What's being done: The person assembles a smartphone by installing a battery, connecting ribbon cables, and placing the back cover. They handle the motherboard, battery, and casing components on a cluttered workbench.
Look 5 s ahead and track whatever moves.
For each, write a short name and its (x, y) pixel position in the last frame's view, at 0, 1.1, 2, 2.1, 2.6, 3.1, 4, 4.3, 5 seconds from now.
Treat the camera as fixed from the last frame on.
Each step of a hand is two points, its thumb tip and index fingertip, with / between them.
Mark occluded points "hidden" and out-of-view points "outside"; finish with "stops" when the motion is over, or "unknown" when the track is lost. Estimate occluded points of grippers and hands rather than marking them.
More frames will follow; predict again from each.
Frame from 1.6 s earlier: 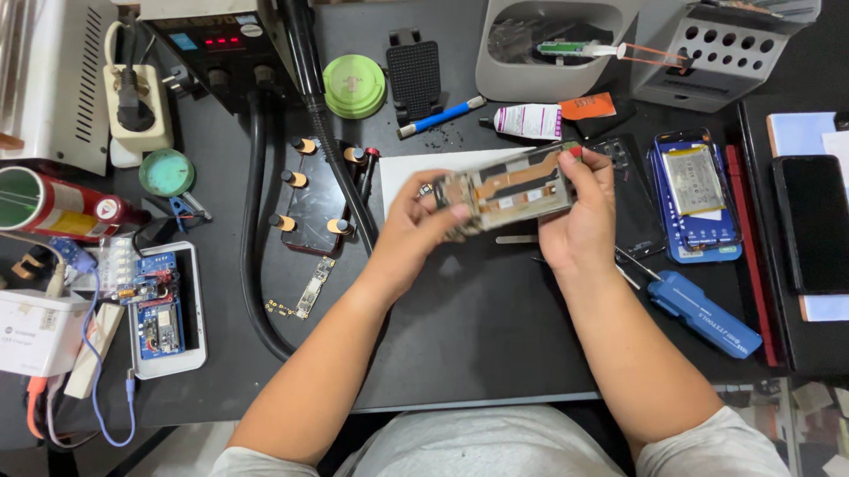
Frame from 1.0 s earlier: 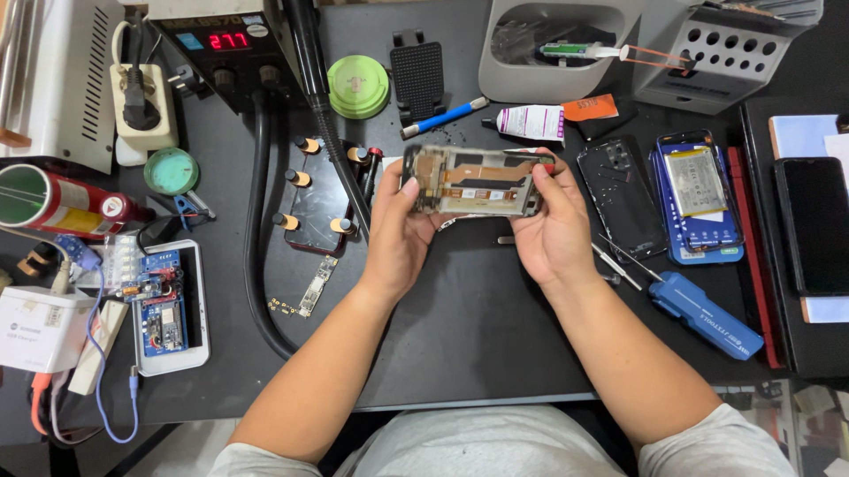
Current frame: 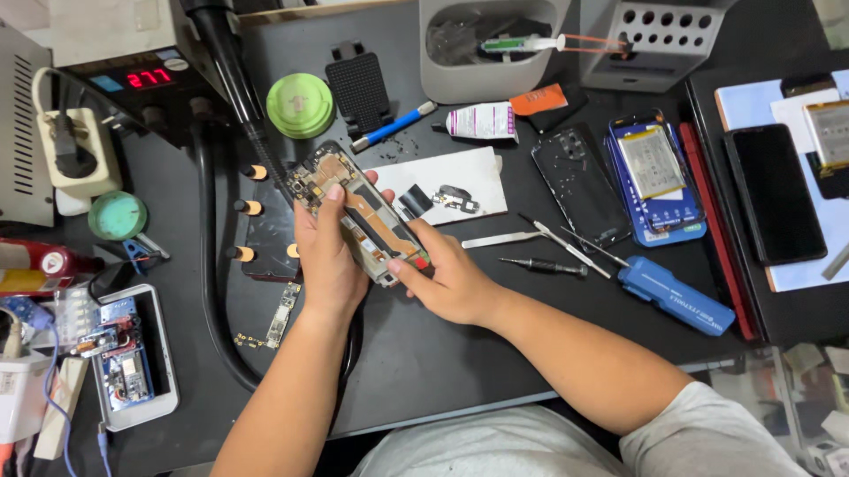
opened smartphone chassis: (358, 215) (369, 189) (372, 190) (372, 192) (372, 191) (370, 193) (379, 194) (375, 195) (403, 203)
silver battery with yellow edges: (651, 162) (651, 162) (644, 159) (643, 159) (639, 159) (645, 165) (463, 192) (449, 214) (431, 228)
left hand: (335, 188)/(338, 168) (311, 172)/(378, 144) (312, 175)/(381, 144) (312, 175)/(381, 145) (310, 175)/(380, 145) (308, 175)/(377, 144) (348, 174)/(392, 153) (344, 176)/(391, 155) (359, 185)/(404, 164)
right hand: (391, 264)/(388, 231) (640, 148)/(675, 104) (620, 170)/(687, 103) (619, 170)/(687, 103) (631, 187)/(629, 120) (667, 201)/(644, 117) (503, 184)/(512, 162) (496, 218)/(496, 229) (477, 212)/(472, 190)

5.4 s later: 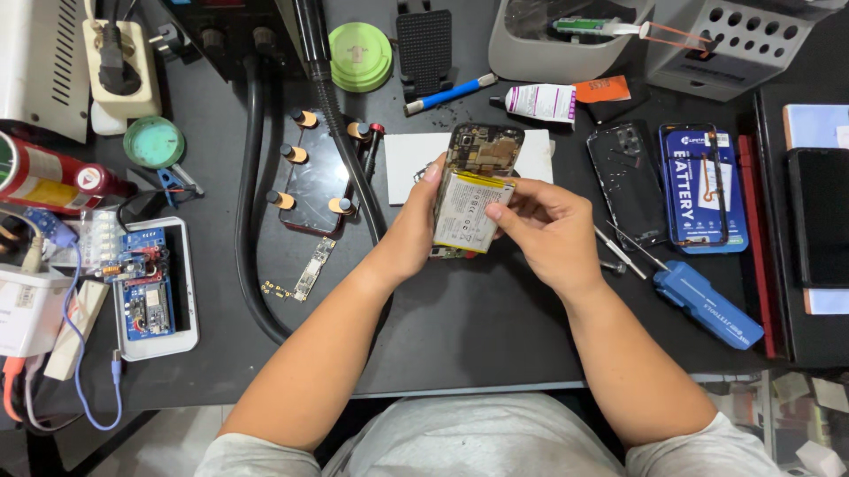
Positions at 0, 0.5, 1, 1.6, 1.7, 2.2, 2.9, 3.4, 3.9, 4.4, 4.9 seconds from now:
opened smartphone chassis: (475, 191) (477, 195) (464, 177) (458, 191) (456, 196) (442, 192) (443, 179) (440, 175) (442, 174) (442, 174) (426, 161)
silver battery with yellow edges: (471, 212) (474, 212) (464, 191) (457, 207) (457, 210) (461, 179) (542, 140) (568, 139) (564, 189) (533, 160) (493, 173)
left hand: (435, 165)/(483, 158) (452, 186)/(481, 152) (445, 178)/(471, 135) (445, 169)/(465, 153) (440, 169)/(463, 159) (413, 155)/(457, 154) (428, 149)/(456, 132) (424, 146)/(453, 130) (419, 141)/(456, 127) (442, 155)/(454, 129) (456, 165)/(435, 132)
right hand: (494, 210)/(493, 184) (491, 210)/(509, 179) (498, 198)/(519, 167) (468, 243)/(480, 198) (471, 248)/(478, 207) (490, 221)/(490, 207) (585, 164)/(605, 148) (563, 164)/(559, 152) (578, 169)/(594, 175) (561, 181)/(560, 195) (512, 199)/(519, 203)

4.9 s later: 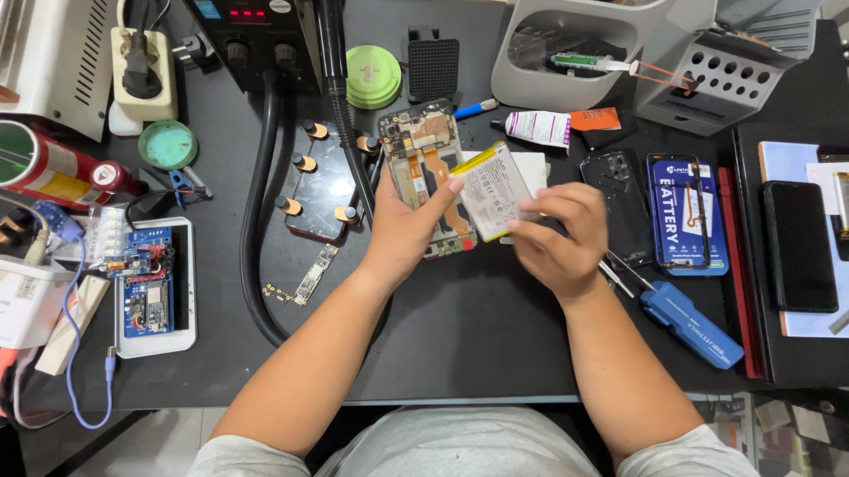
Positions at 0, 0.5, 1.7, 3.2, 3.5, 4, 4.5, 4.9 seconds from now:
opened smartphone chassis: (428, 179) (434, 179) (444, 193) (463, 199) (463, 201) (457, 194) (456, 184) (469, 160)
silver battery with yellow edges: (492, 192) (489, 195) (483, 202) (462, 219) (461, 221) (460, 212) (458, 196) (469, 175)
left hand: (458, 183)/(438, 152) (464, 188)/(442, 149) (410, 171)/(443, 148) (426, 174)/(480, 170) (433, 185)/(468, 166) (452, 197)/(456, 162) (426, 217)/(394, 175) (401, 420)/(397, 422)
right hand: (510, 218)/(516, 221) (507, 205)/(515, 178) (504, 213)/(513, 196) (476, 231)/(491, 190) (470, 230)/(492, 192) (477, 228)/(501, 170) (467, 219)/(481, 166) (475, 200)/(493, 152)

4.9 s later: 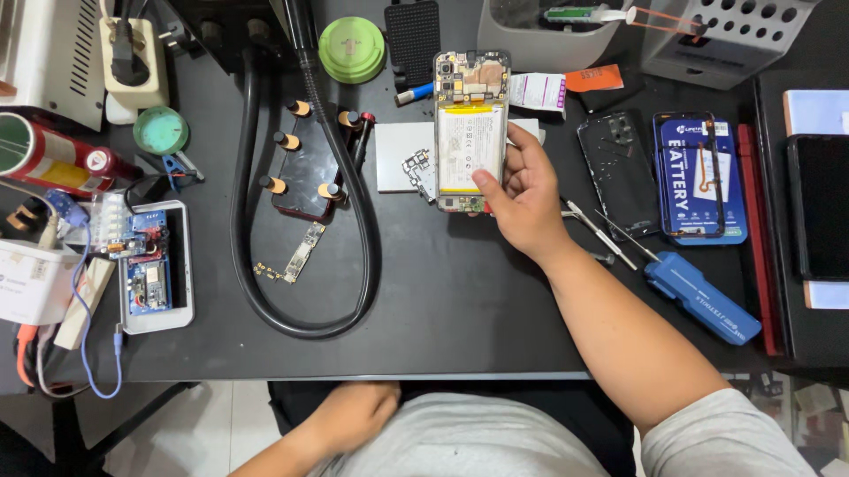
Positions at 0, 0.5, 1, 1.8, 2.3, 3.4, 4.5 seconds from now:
opened smartphone chassis: (471, 134) (487, 139) (487, 139) (484, 137) (483, 163) (479, 164) (460, 153)
silver battery with yellow edges: (471, 150) (485, 154) (485, 155) (481, 152) (481, 179) (476, 179) (469, 162)
left hand: (412, 398)/(409, 400) (459, 286)/(454, 292) (452, 296)/(445, 298) (426, 145)/(420, 127) (458, 164)/(472, 153) (459, 162)/(472, 147) (460, 171)/(453, 134)
right hand: (478, 175)/(496, 123) (491, 180)/(511, 129) (489, 184)/(510, 132) (484, 172)/(508, 121) (489, 203)/(510, 155) (503, 189)/(503, 153) (506, 191)/(518, 144)

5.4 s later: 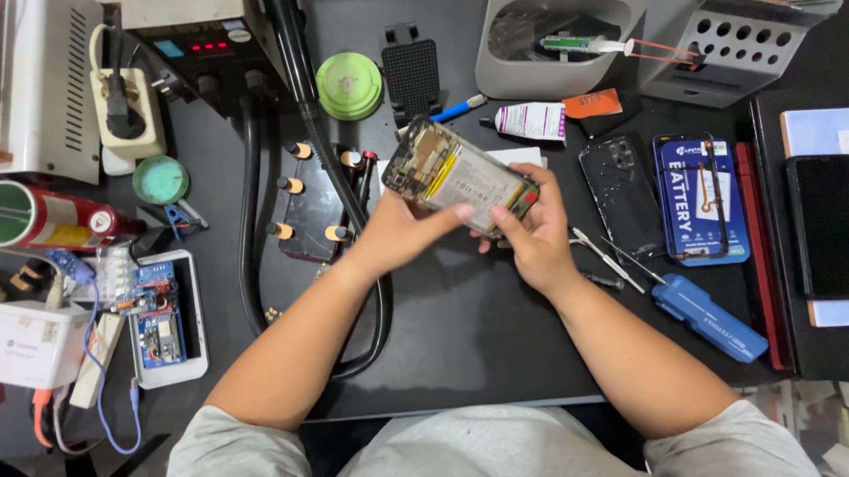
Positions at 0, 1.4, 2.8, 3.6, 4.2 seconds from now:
opened smartphone chassis: (460, 179) (463, 282) (466, 264) (462, 274) (460, 275)
silver battery with yellow edges: (474, 187) (485, 277) (469, 260) (466, 274) (464, 275)
small black speaker module: hidden (506, 184) (485, 216) (474, 226) (472, 227)
left hand: (456, 205)/(451, 167) (488, 316)/(488, 238) (480, 251)/(468, 208) (460, 231)/(463, 224) (460, 231)/(464, 229)
right hand: (497, 212)/(513, 166) (513, 209)/(516, 185) (514, 232)/(510, 218) (502, 235)/(497, 220) (497, 241)/(493, 223)

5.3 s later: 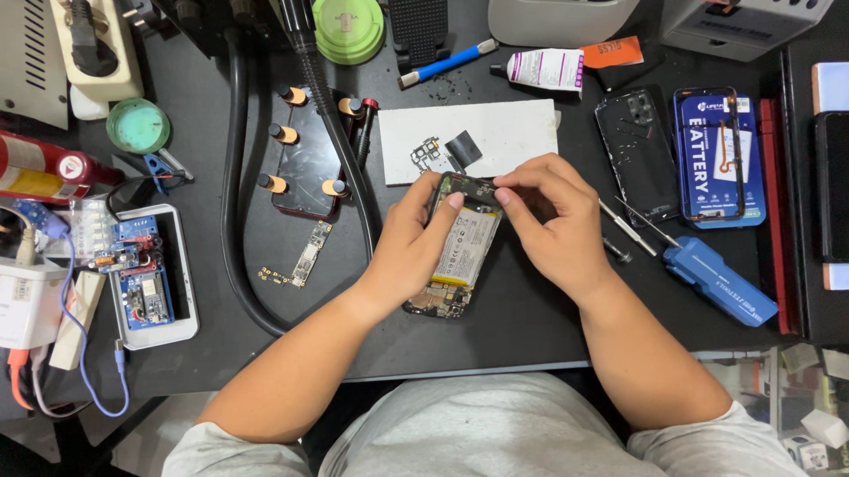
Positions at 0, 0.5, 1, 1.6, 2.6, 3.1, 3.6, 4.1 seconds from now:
opened smartphone chassis: (458, 245) (456, 247) (455, 246) (459, 252) (454, 238) (429, 153) (428, 172) (439, 165)
silver battery with yellow edges: (462, 245) (460, 250) (458, 247) (461, 256) (455, 234) (444, 163) (440, 188) (450, 180)
small black speaker module: (474, 192) (475, 197) (472, 196) (477, 207) (475, 178) (503, 183) (472, 233) (480, 230)
left hand: (457, 197)/(461, 194) (457, 196)/(460, 201) (448, 193)/(457, 201) (455, 201)/(457, 213) (428, 189)/(451, 192) (389, 215)/(421, 151) (435, 194)/(433, 142) (464, 228)/(429, 133)
right hand: (499, 194)/(497, 181) (496, 206)/(495, 181) (495, 208)/(503, 189) (505, 213)/(505, 200) (509, 189)/(490, 197) (489, 210)/(505, 165) (475, 221)/(455, 204) (483, 215)/(463, 201)

